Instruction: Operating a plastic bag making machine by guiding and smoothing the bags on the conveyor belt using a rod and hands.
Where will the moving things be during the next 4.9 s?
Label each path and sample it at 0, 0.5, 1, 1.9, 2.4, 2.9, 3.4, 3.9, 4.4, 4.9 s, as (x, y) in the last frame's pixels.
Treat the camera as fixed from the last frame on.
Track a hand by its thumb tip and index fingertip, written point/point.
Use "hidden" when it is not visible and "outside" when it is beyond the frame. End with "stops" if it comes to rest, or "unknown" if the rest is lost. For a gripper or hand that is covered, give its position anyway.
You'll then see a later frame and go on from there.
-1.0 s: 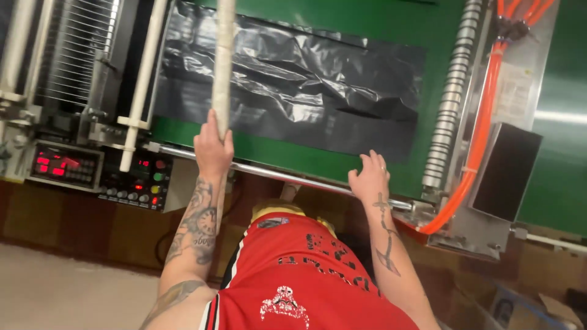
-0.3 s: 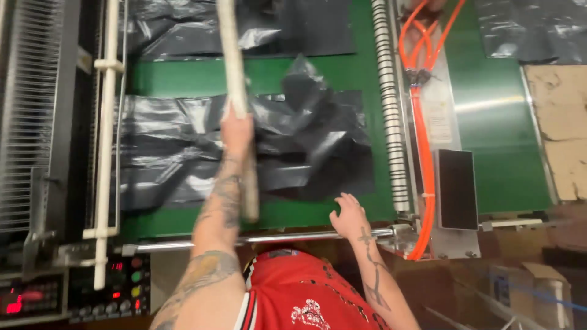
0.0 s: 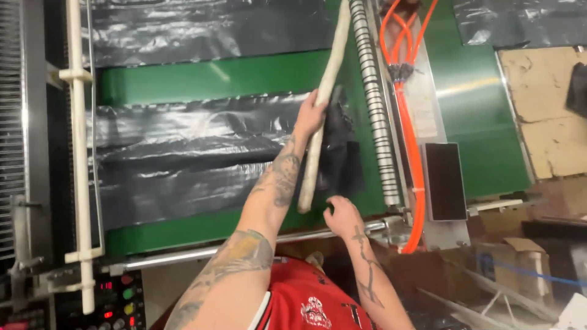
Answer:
long white wrapped rod: (324, 94) (234, 170) (107, 176) (323, 101) (230, 116) (125, 134) (315, 101) (198, 176) (97, 150) (300, 88)
left hand: (323, 103)/(314, 91) (242, 212)/(225, 196) (131, 190)/(109, 191) (323, 117)/(313, 102) unknown

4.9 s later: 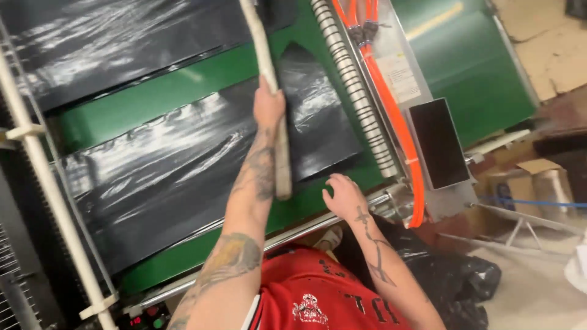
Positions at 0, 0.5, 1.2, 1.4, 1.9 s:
long white wrapped rod: (267, 72) (240, 145) (87, 175) (139, 130) (285, 79)
left hand: (279, 92)/(260, 76) (247, 174)/(229, 149) (123, 192)/(83, 186) (166, 147)/(136, 137) (286, 84)/(277, 71)

